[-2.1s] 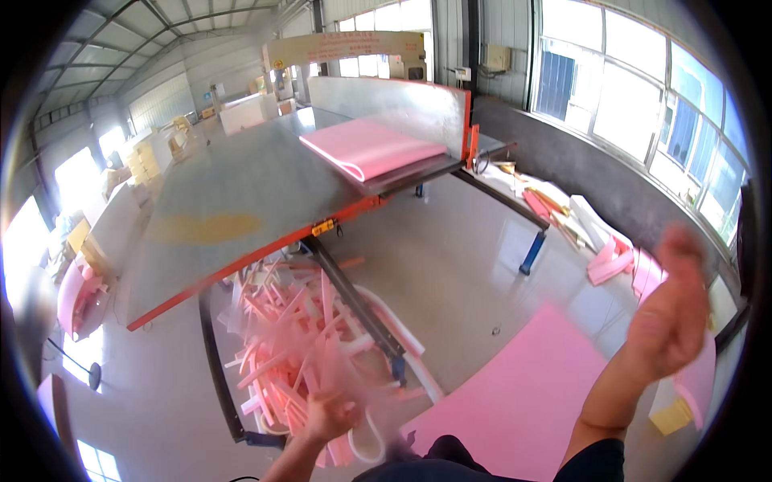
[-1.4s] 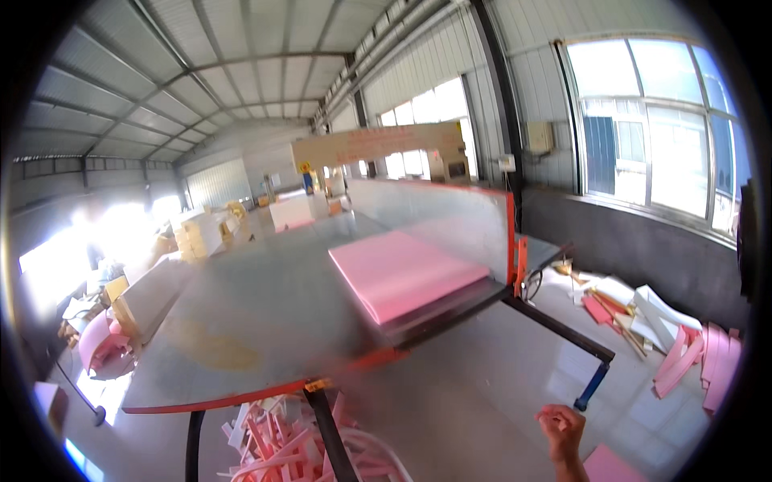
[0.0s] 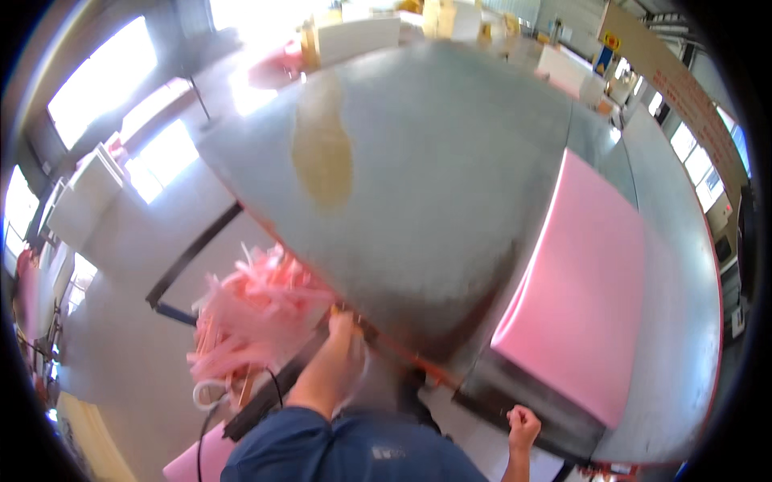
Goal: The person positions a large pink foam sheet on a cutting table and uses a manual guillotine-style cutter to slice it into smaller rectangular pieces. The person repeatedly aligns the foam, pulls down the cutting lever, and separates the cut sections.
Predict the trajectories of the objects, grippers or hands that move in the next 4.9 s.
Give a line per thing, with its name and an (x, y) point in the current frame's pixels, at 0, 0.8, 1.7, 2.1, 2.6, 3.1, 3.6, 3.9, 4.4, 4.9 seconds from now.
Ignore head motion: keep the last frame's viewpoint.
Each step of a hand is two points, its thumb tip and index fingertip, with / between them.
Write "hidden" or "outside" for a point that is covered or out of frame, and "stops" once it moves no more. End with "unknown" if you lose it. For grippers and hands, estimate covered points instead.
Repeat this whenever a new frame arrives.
orange-edged metal guide fence: (675, 277) (675, 277) (675, 277) (675, 277) (675, 277) (675, 277) (675, 277) (675, 277) (639, 396) (645, 401)
left hand: (350, 313)/(348, 312) (351, 297)/(344, 289) (514, 404)/(519, 396) (565, 430)/(570, 426) (646, 398)/(649, 396) unknown
right hand: (515, 413)/(515, 410) (494, 358)/(496, 358) (562, 454)/(560, 454) outside (590, 463)/(589, 463) (605, 462)/(605, 460) (625, 468)/(623, 467) (618, 447)/(616, 448) (601, 445)/(602, 442) (600, 471)/(593, 479)

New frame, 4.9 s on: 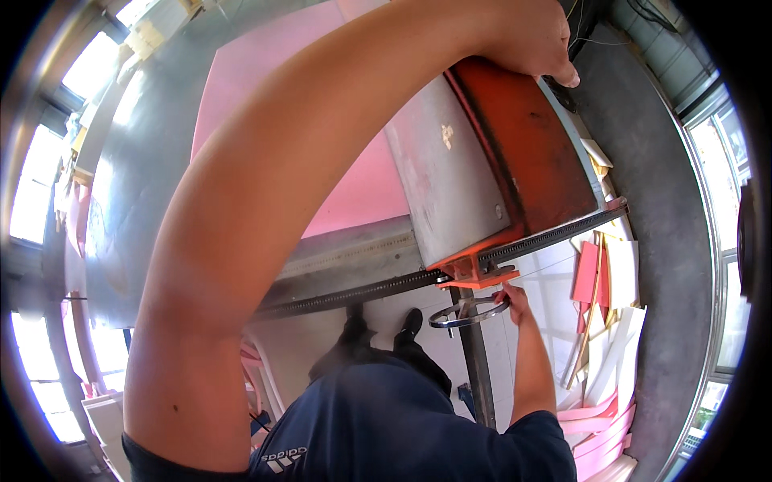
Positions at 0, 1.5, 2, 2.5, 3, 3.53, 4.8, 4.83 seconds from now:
large folded pink foam sheet: (356, 187) (356, 187) (356, 187) (356, 187) (356, 187) (356, 187) (135, 233) (138, 234)
orange-edged metal guide fence: (476, 133) (429, 134) (359, 44) (367, 25) (354, 78) stops
metal handwheel: (469, 312) (431, 319) (436, 317) (443, 315) (422, 333) stops
left hand: (569, 80)/(539, 64) (481, 74)/(452, 53) (482, 83)/(461, 64) (506, 102)/(491, 78) (284, 185)/(284, 171) (260, 248)/(267, 252) (115, 317)/(117, 314) (120, 316)/(121, 314)
right hand: (505, 280)/(502, 298) (455, 294)/(459, 303) (438, 246)/(440, 242) (464, 249)/(464, 251) (490, 320)/(480, 324) (385, 370)/(388, 371) (270, 359)/(276, 359) (277, 359)/(283, 360)

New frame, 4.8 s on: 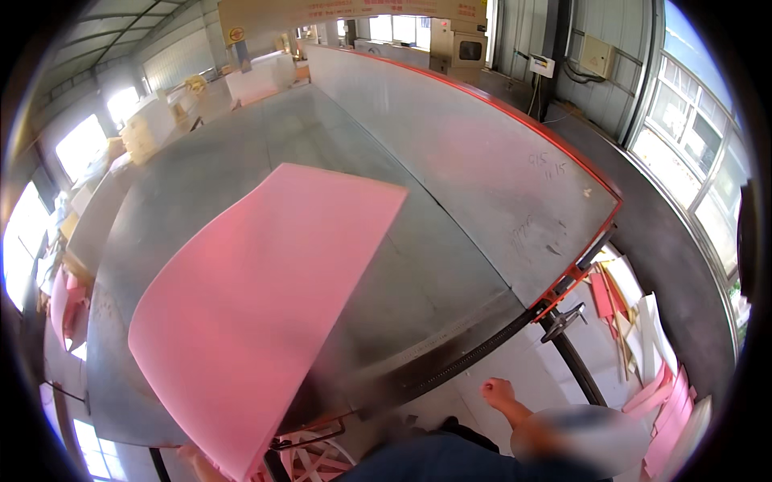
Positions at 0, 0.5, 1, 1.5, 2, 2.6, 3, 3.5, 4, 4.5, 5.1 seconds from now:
large folded pink foam sheet: (259, 304) (284, 285) (284, 285) (284, 285) (278, 279) (237, 295) (259, 291) (260, 296) (265, 284) (305, 269) (323, 273)
orange-edged metal guide fence: (470, 159) (470, 159) (494, 201) (503, 199) (461, 164) stops
metal handwheel: (563, 322) (565, 316) (551, 330) (556, 328) (546, 319) stops
left hand: (196, 421)/(197, 419) (326, 382)/(313, 376) (338, 375)/(328, 372) (349, 383)/(338, 382) (292, 375)/(295, 380) (220, 385)/(221, 383) (221, 405)/(225, 397) (177, 360)/(177, 349) (209, 381)/(213, 371) (203, 365)/(206, 362) (216, 359)/(217, 358)
right hand: (484, 384)/(486, 385) (568, 314)/(573, 316) (578, 302)/(576, 305) (578, 303)/(578, 307) (555, 335)/(557, 335) (347, 274)/(343, 282) (341, 285)/(349, 281) (390, 321)/(390, 318) (385, 324)/(393, 321) (393, 297)/(405, 292) (409, 303)/(418, 302)

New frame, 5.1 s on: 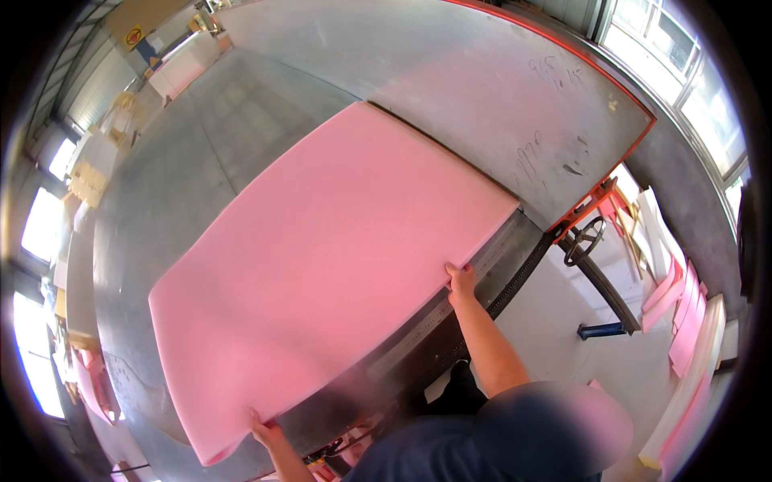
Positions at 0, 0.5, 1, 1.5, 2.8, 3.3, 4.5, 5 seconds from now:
large folded pink foam sheet: (332, 265) (346, 264) (335, 268) (316, 292) (305, 330) (303, 324) (388, 221) (244, 350)
left hand: (249, 410)/(249, 405) (254, 413)/(253, 409) (260, 417)/(258, 412) (274, 415)/(268, 412) (311, 405)/(314, 409) (309, 401)/(310, 412) (309, 342)/(302, 340) (95, 425)/(84, 413)
right hand: (446, 266)/(454, 260) (444, 276)/(451, 270) (450, 274)/(457, 268) (459, 271)/(462, 269) (464, 269)/(466, 267) (468, 265)/(469, 263) (497, 190)/(490, 193) (459, 285)/(453, 258)

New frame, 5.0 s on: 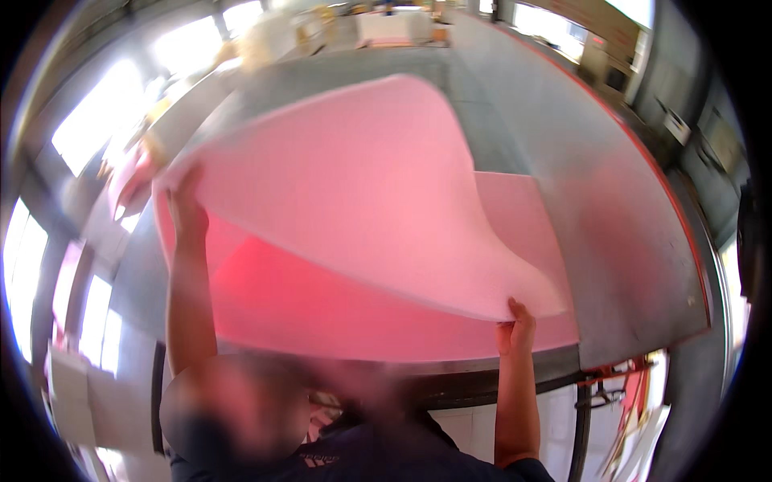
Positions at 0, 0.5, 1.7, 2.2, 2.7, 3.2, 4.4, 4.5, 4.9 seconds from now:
large folded pink foam sheet: (368, 229) (407, 248) (426, 271) (423, 256) (413, 259) (436, 253) (395, 264) (391, 266) (381, 259)
left hand: (200, 169)/(196, 158) (145, 227)/(157, 206) (381, 340)/(375, 344) (335, 346)/(331, 346) (307, 332)/(312, 332) (274, 304)/(282, 305) (286, 336)/(289, 337) (281, 334)/(284, 335) (276, 335)/(277, 335)
right hand: (514, 301)/(520, 285) (461, 301)/(458, 283) (479, 360)/(478, 357) (472, 349)/(471, 355) (492, 324)/(490, 327) (465, 325)/(463, 328) (478, 341)/(479, 347) (476, 341)/(488, 341) (454, 323)/(466, 311)

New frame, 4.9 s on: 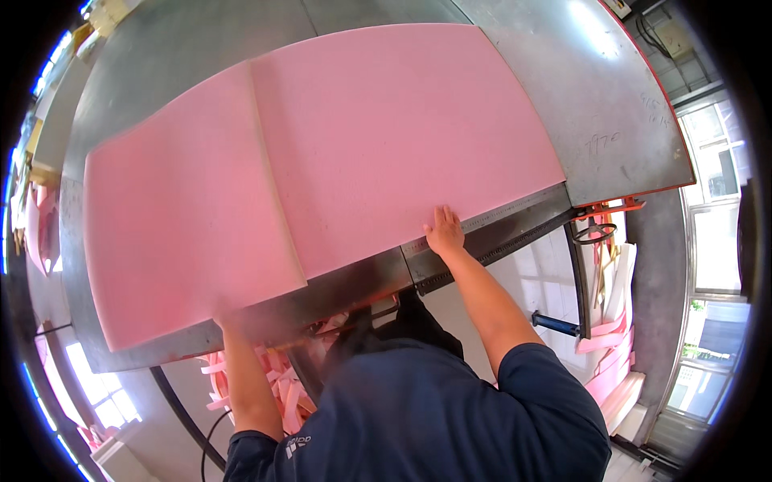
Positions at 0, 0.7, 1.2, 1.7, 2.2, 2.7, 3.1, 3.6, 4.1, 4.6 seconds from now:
large folded pink foam sheet: (326, 175) (287, 128) (288, 135) (308, 106) (446, 114) (480, 72) (480, 72) (480, 72) (519, 103) (490, 58)
left hand: (213, 296)/(214, 293) (230, 222)/(221, 236) (242, 219)/(229, 230) (266, 238)/(255, 249) (286, 243)/(287, 245) (308, 151)/(315, 163) (142, 181)/(138, 202) (382, 198)/(375, 200) (385, 172)/(374, 149) (388, 157)/(380, 137)
right hand: (423, 223)/(436, 205) (489, 189)/(494, 177) (493, 197)/(499, 187) (484, 193)/(487, 187) (481, 204)/(480, 191) (450, 201)/(453, 192) (462, 157)/(466, 155) (445, 160)/(449, 154) (497, 182)/(508, 168) (491, 163)/(499, 150)

